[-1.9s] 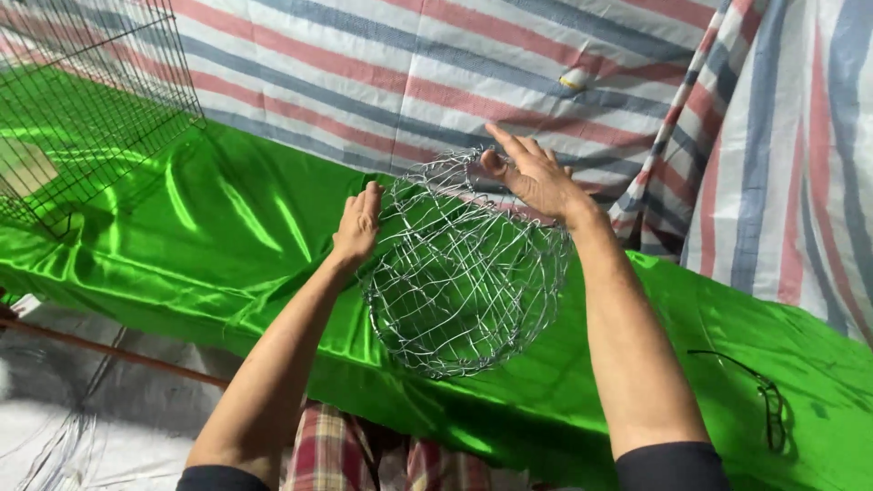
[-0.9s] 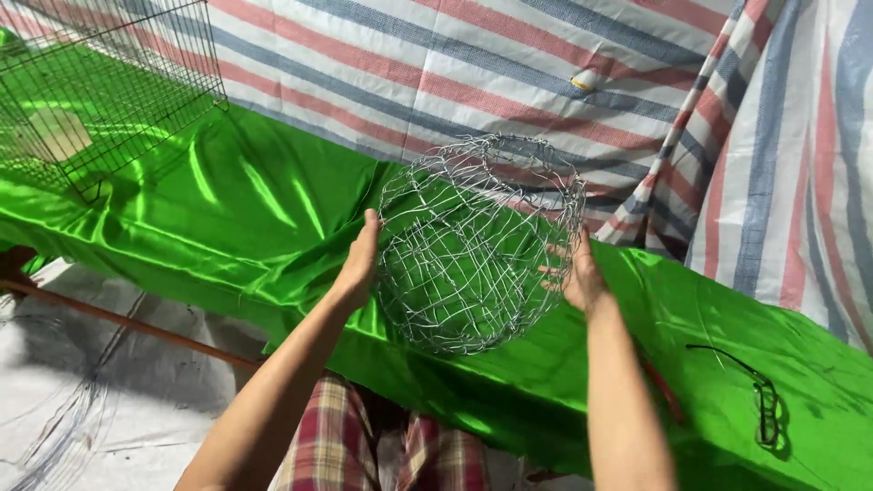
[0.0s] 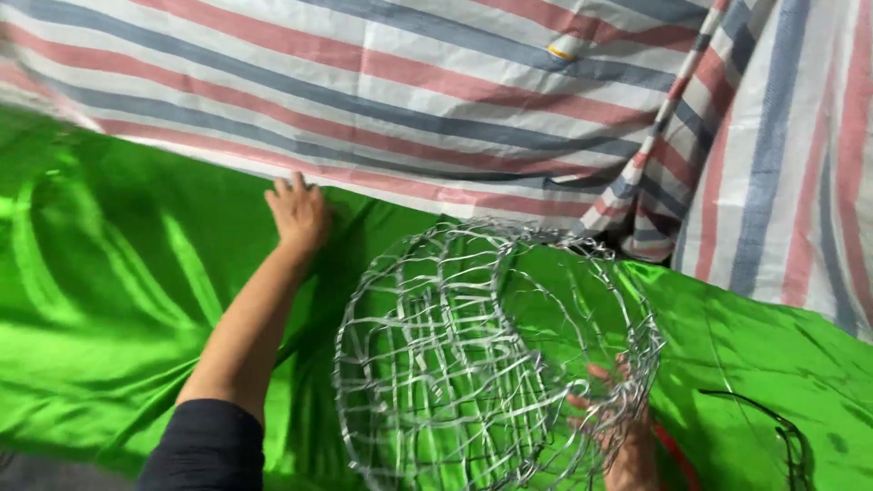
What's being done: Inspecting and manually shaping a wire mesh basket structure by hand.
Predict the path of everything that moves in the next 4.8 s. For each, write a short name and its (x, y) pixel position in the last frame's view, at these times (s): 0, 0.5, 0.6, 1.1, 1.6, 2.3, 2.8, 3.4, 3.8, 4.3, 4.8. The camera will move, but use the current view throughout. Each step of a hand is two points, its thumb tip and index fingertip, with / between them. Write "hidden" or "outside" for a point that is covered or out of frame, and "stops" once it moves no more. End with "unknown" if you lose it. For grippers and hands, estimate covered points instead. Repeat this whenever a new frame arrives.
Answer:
silver wire mesh basket: (494, 357) (506, 364) (514, 355) (465, 322) (480, 335) (483, 302) (488, 315) (481, 323) (494, 326) (500, 331) (535, 306)
left hand: (321, 206)/(307, 203) (345, 237)/(346, 241) (362, 288)/(386, 280) (319, 194)/(352, 198) (356, 255)/(365, 234) (336, 229)/(364, 235) (370, 234)/(382, 252) (357, 247)/(374, 271) (399, 214)/(398, 226) (388, 213)/(395, 228) (341, 338)/(370, 343)
right hand: (619, 403)/(621, 361) (641, 398)/(622, 365) (643, 392)/(616, 360) (535, 461)/(568, 394) (621, 243)/(590, 189) (642, 298)/(598, 284) (613, 301)/(570, 290) (601, 303)/(563, 299) (633, 356)/(602, 327) (607, 341)/(599, 323) (572, 186)/(557, 198)

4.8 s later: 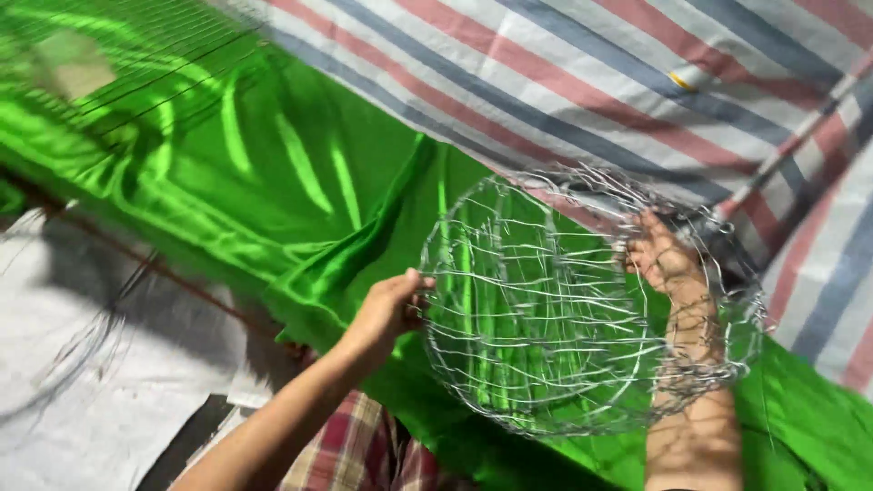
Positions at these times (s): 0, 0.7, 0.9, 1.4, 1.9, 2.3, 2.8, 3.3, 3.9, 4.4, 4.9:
silver wire mesh basket: (587, 300) (587, 296) (591, 296) (601, 303) (615, 283) (611, 271) (608, 271) (606, 263) (607, 313) (641, 320) (641, 318)
left hand: (416, 266)/(434, 283) (428, 295)/(433, 264) (440, 305)/(447, 272) (508, 361)/(502, 344) (580, 373)/(575, 360) (581, 365)/(573, 354) (585, 365)/(572, 356) (589, 372)/(573, 363) (462, 332)/(449, 296) (480, 306)/(505, 317) (498, 288)/(489, 327)
right hand: (649, 207)/(629, 217) (513, 461)/(532, 442) (465, 399)/(503, 358) (620, 438)/(646, 405) (610, 400)/(648, 385) (595, 383)/(627, 380) (589, 384)/(633, 389) (593, 379)/(626, 387) (570, 431)/(592, 436) (564, 428)/(590, 443) (563, 426)/(590, 445)

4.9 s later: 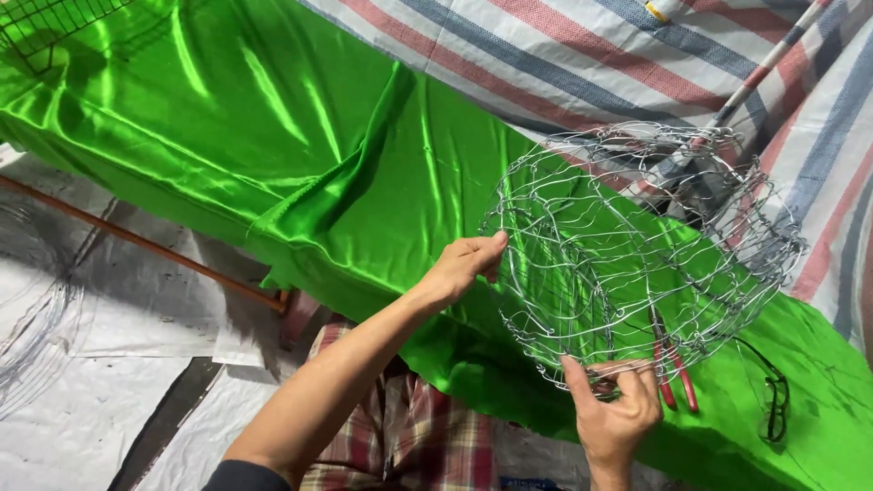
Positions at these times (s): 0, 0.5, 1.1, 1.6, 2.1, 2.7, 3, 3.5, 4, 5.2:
silver wire mesh basket: (638, 256) (631, 257) (632, 258) (646, 244) (579, 251) (550, 253) (546, 266) (533, 262) (511, 263) (531, 251)
left hand: (502, 237)/(491, 276) (505, 264)/(494, 276) (511, 286)/(501, 284) (347, 200)/(315, 172) (386, 201)/(388, 199) (412, 191)/(433, 190) (410, 205)/(431, 199) (406, 206)/(424, 204) (431, 158)/(438, 174) (416, 174)/(416, 175)
right hand: (567, 362)/(591, 375) (559, 362)/(582, 381) (554, 369)/(579, 383) (574, 333)/(592, 361) (472, 363)/(502, 339) (617, 328)/(602, 291) (615, 325)/(585, 310) (603, 333)/(584, 304) (616, 320)/(590, 294) (627, 322)/(601, 310)

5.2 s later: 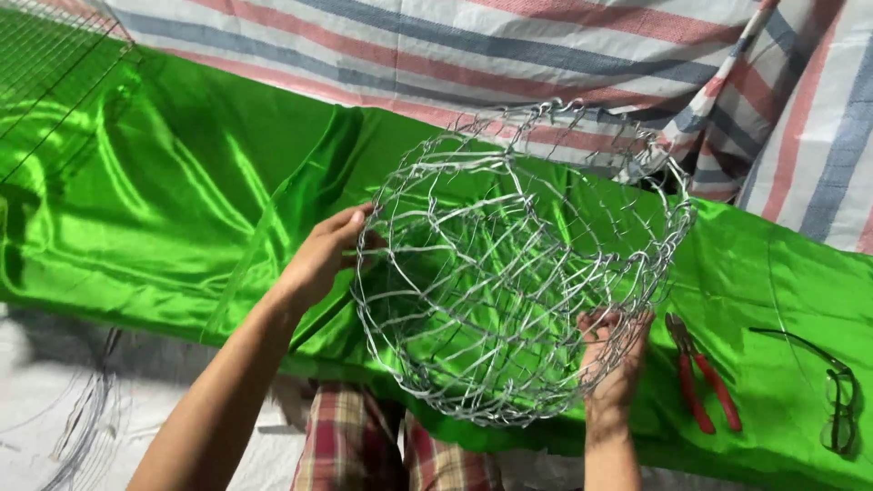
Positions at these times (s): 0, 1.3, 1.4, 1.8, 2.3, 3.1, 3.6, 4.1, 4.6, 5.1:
silver wire mesh basket: (518, 263) (510, 250) (512, 252) (521, 246) (515, 250) (513, 242) (506, 245) (498, 224) (492, 236) (497, 231)
left hand: (362, 210)/(372, 203) (359, 248)/(377, 236) (367, 259)/(385, 235) (377, 238)/(387, 234) (343, 298)/(359, 282) (368, 319)/(358, 292) (409, 368)/(395, 346) (368, 308)/(365, 293) (404, 368)/(402, 335) (396, 351)/(405, 339)
right hand: (658, 325)/(622, 314) (634, 298)/(601, 309) (632, 297)/(602, 308) (646, 295)/(608, 311) (639, 302)/(597, 316) (633, 297)/(592, 316) (631, 300)/(589, 320) (611, 300)/(581, 313) (495, 399)/(534, 371) (480, 380)/(511, 374)

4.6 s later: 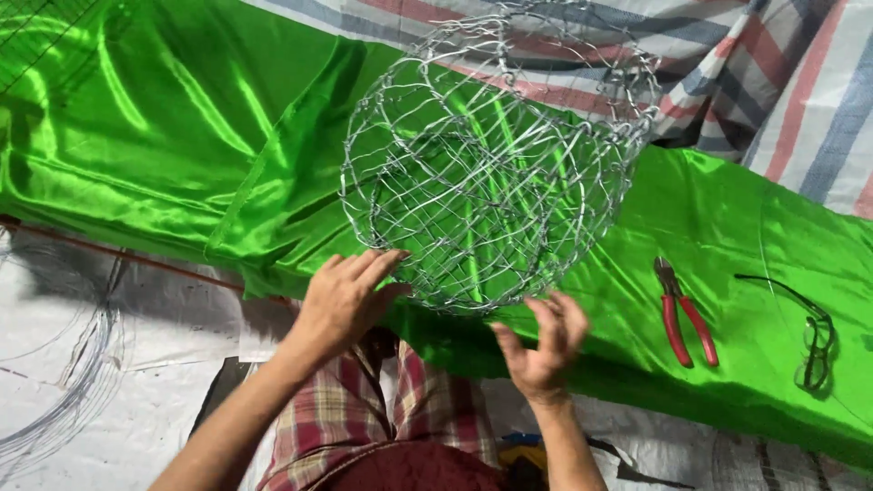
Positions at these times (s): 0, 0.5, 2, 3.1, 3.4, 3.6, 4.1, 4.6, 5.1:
silver wire mesh basket: (496, 160) (501, 159) (510, 157) (517, 165) (508, 163) (504, 163) (509, 159) (505, 162) (518, 173)
left hand: (407, 283)/(407, 251) (400, 265)/(409, 256) (438, 291)/(403, 269) (432, 278)/(406, 251) (449, 299)/(417, 267) (439, 295)/(404, 273) (440, 274)/(399, 262) (436, 266)/(398, 257) (349, 200)/(343, 183)
right hand: (491, 323)/(529, 297) (478, 304)/(507, 301) (486, 286)/(503, 304) (507, 326)/(534, 302) (490, 304)/(513, 278) (481, 304)/(499, 302) (477, 294)/(494, 297) (510, 279)/(538, 267) (680, 268)/(661, 251)

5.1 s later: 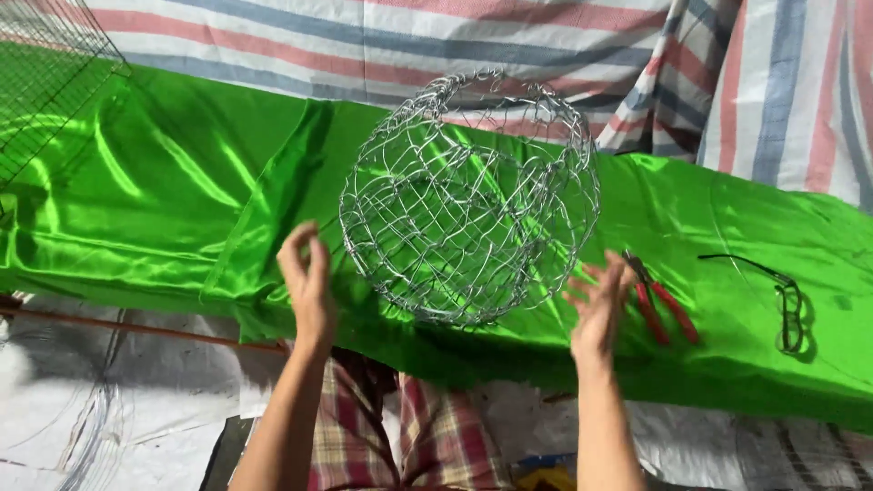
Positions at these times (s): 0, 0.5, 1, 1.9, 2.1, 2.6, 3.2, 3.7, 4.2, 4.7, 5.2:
silver wire mesh basket: (469, 199) (450, 189) (445, 184) (445, 190) (450, 200) (436, 177) (439, 178) (445, 173) (441, 170) stops
left hand: (321, 240)/(315, 227) (325, 142)/(322, 132) (469, 313)/(428, 288) (447, 303)/(429, 310) (428, 292)/(417, 314) (330, 216)/(336, 224) (438, 313)/(419, 292) (435, 301)/(420, 298) (430, 303)/(423, 296) (446, 310)/(429, 294) (297, 232)/(295, 207)
right hand: (623, 263)/(610, 253) (539, 298)/(539, 266) (505, 304)/(516, 291) (513, 296)/(521, 291) (601, 252)/(574, 239) (530, 282)/(538, 262) (475, 320)/(496, 295) (476, 299)/(501, 290) (477, 306)/(495, 291) (487, 301)/(503, 278) (591, 235)/(575, 220)

